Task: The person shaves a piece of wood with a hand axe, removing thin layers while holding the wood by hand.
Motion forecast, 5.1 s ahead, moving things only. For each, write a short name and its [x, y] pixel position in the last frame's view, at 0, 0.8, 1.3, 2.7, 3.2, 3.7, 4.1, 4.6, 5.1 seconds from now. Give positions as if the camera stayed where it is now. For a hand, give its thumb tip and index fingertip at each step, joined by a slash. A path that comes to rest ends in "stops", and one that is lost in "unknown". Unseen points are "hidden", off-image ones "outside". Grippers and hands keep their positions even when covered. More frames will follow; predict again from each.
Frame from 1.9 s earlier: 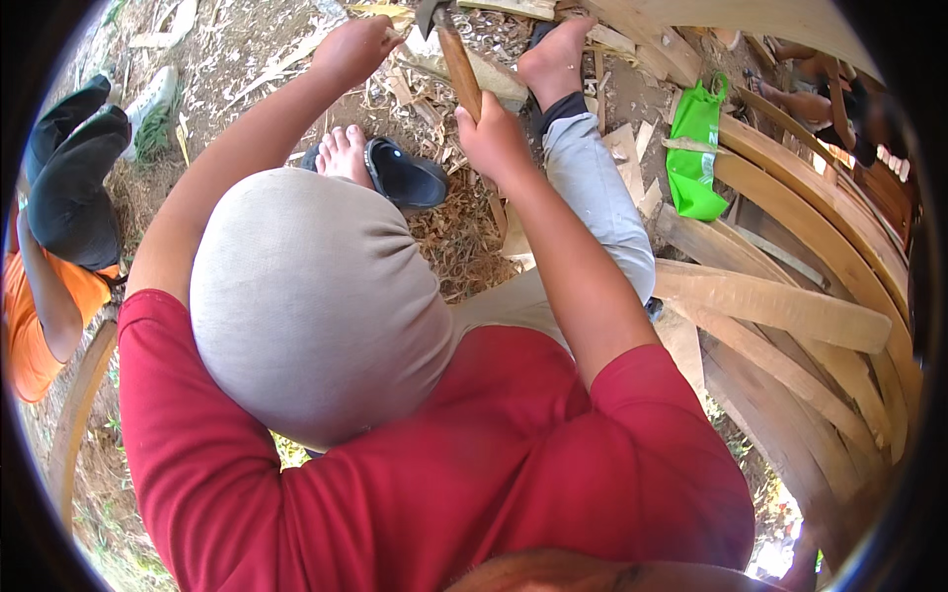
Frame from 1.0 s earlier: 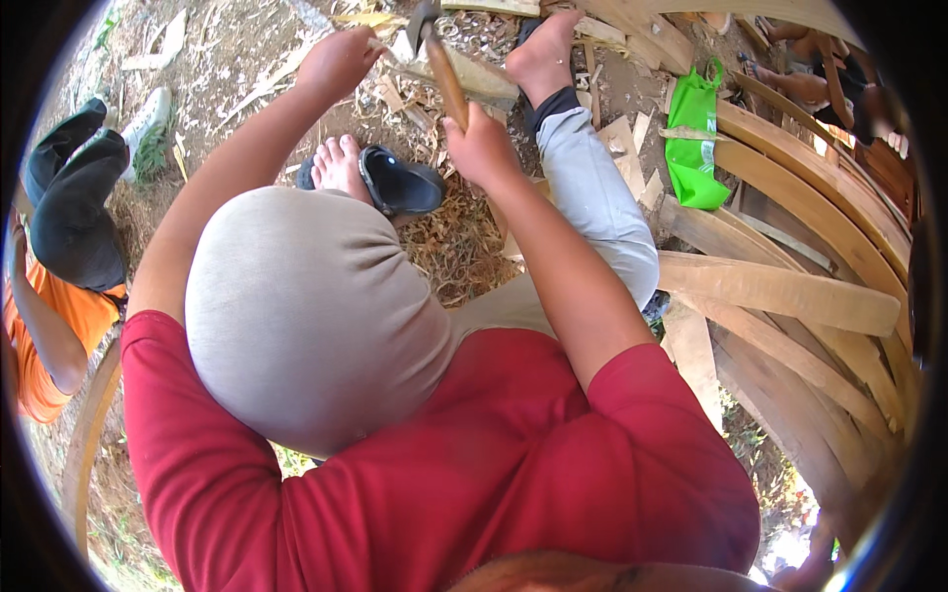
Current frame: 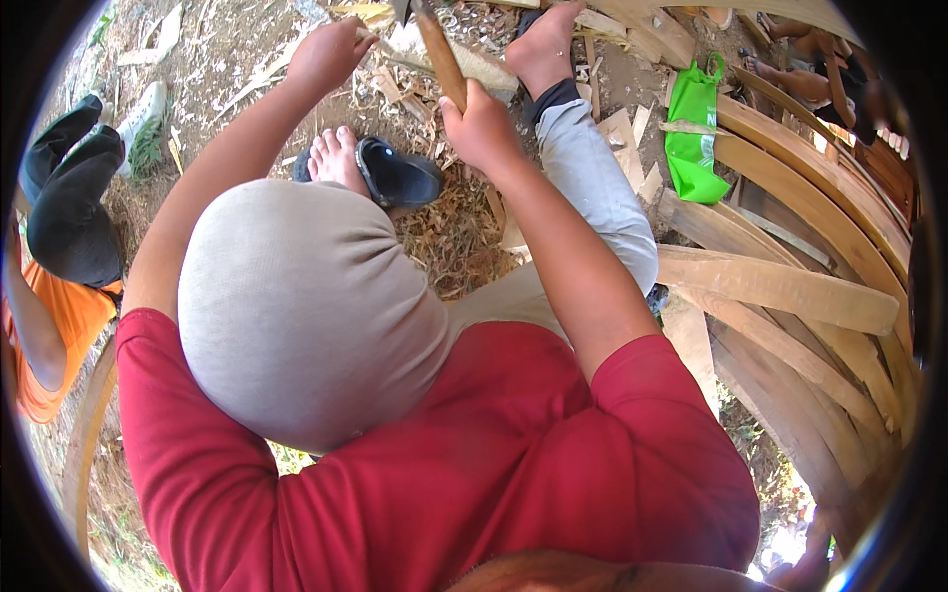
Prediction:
hand axe with wooden handle: [440, 58] [426, 70] [434, 64] [438, 58] [432, 76] stops

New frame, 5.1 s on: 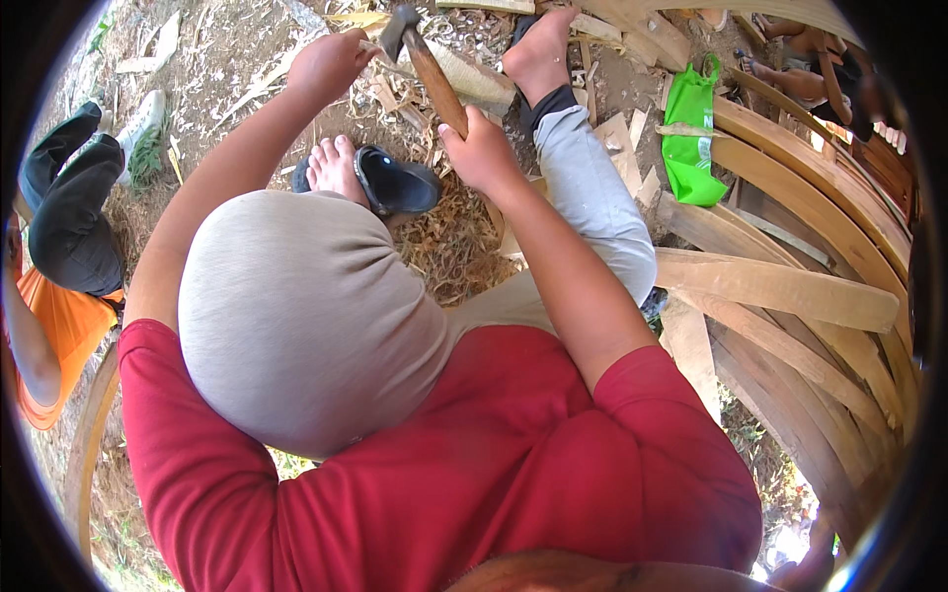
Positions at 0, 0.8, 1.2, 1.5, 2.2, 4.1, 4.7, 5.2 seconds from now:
hand axe with wooden handle: [434, 81] [443, 65] [432, 75] [432, 81] [430, 75] [422, 84] [426, 73] [413, 71]
left hand: [378, 50]/[357, 48] [380, 48]/[362, 43] [381, 58]/[364, 51] [379, 55]/[365, 50] [372, 54]/[359, 48] [371, 61]/[364, 54] [369, 61]/[360, 55] [363, 64]/[355, 58]
right hand: [443, 130]/[461, 127] [449, 102]/[467, 100] [439, 123]/[458, 114] [442, 117]/[460, 114] [441, 116]/[458, 112] [438, 125]/[456, 118] [436, 119]/[454, 112] [430, 114]/[449, 105]

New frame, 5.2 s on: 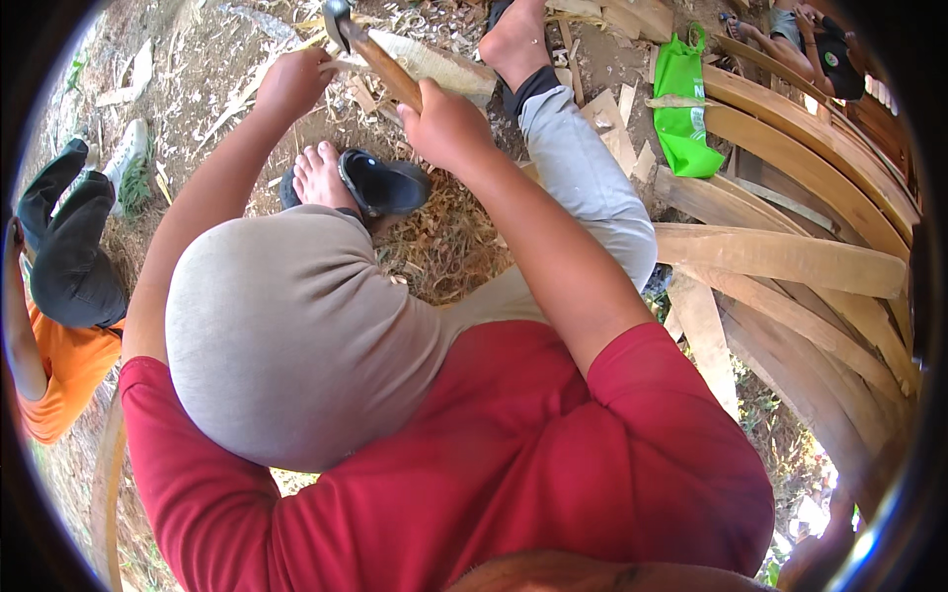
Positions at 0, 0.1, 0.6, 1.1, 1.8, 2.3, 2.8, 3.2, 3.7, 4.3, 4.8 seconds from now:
hand axe with wooden handle: [385, 68] [390, 67] [381, 68] [393, 71] [410, 51] [404, 70] [399, 74] [395, 69] [403, 69] [402, 67] [392, 68]
right hand: [407, 110]/[426, 98] [409, 113]/[428, 101] [412, 107]/[427, 97] [420, 109]/[435, 99] [422, 95]/[441, 86] [424, 105]/[442, 94] stops

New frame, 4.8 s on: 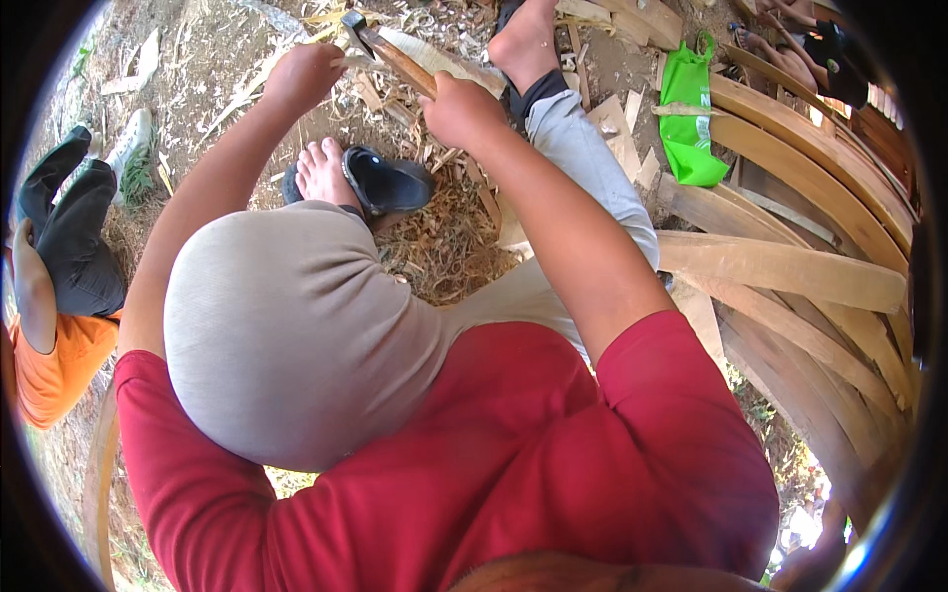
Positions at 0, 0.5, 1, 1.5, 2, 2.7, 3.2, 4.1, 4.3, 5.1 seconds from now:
hand axe with wooden handle: [401, 64] [407, 68] [410, 67] [412, 74] [415, 76] [417, 63] [467, 48] [808, 331] [805, 334] [600, 177]
thin pale wooden stick: [366, 64] [366, 63] [368, 63] [369, 60] [369, 59] [368, 51] [339, 59] [560, 382] [581, 394] [384, 96]
left hand: [345, 62]/[340, 58] [344, 63]/[338, 58] [347, 63]/[341, 60] [344, 62]/[341, 57] [346, 61]/[340, 57] [346, 60]/[340, 54] [334, 64]/[333, 55] [330, 359]/[342, 264] [393, 415]/[383, 311] [366, 69]/[347, 51]
right hand: [428, 100]/[445, 88] [431, 104]/[449, 91] [431, 102]/[450, 91] [436, 107]/[452, 92] [441, 107]/[456, 96] [442, 107]/[457, 90] [466, 101]/[483, 99] [651, 413]/[725, 365] [681, 409]/[709, 362] [574, 217]/[562, 208]

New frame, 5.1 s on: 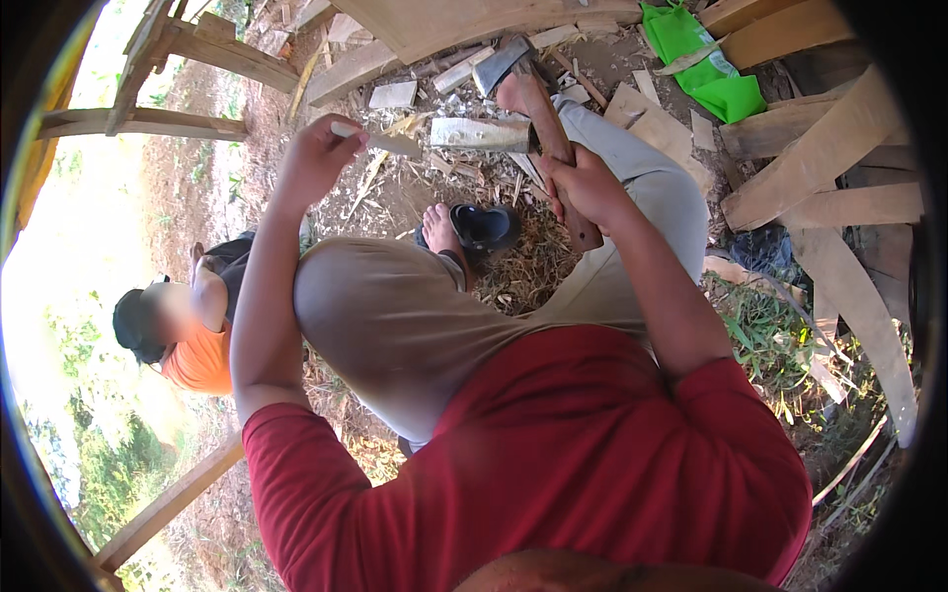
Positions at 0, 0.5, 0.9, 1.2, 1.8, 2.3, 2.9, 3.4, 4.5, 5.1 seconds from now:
hand axe with wooden handle: [545, 124] [491, 130] [452, 117] [448, 122] [468, 129] [456, 117] [460, 133] [450, 122] [453, 132] [460, 130]
thin pale wooden stick: [379, 139] [421, 130] [432, 135] [434, 136] stops
left hand: [359, 130]/[356, 128] [422, 130]/[411, 126] [422, 130]/[412, 133] stops
right hand: [541, 160]/[544, 164] [504, 164]/[523, 163] [471, 144]/[491, 135] [465, 145]/[483, 138] [483, 150]/[500, 145] stops

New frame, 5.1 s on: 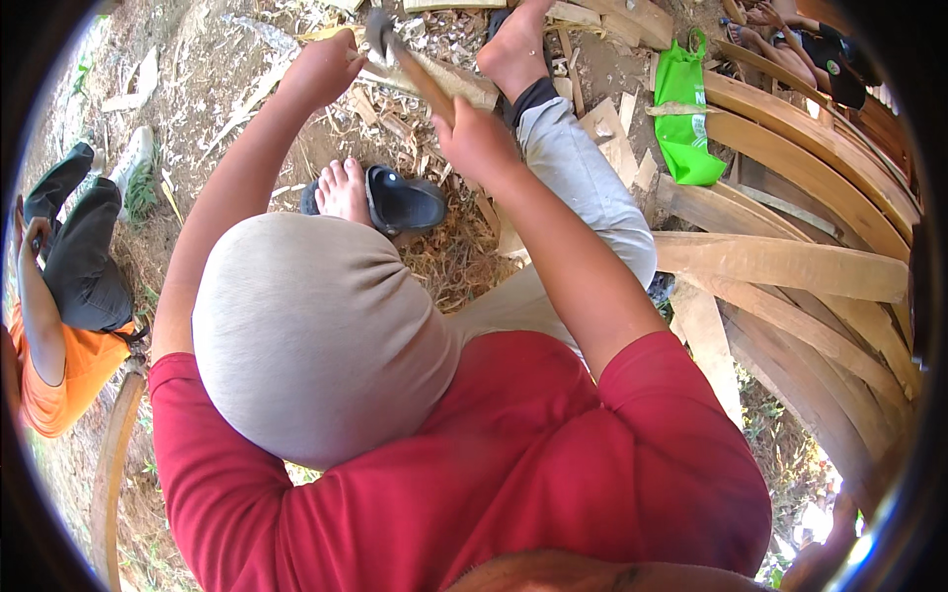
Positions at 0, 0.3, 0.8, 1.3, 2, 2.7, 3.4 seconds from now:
hand axe with wooden handle: [422, 80] [438, 55] [415, 84] [421, 66] [414, 88] [421, 87] [415, 68]

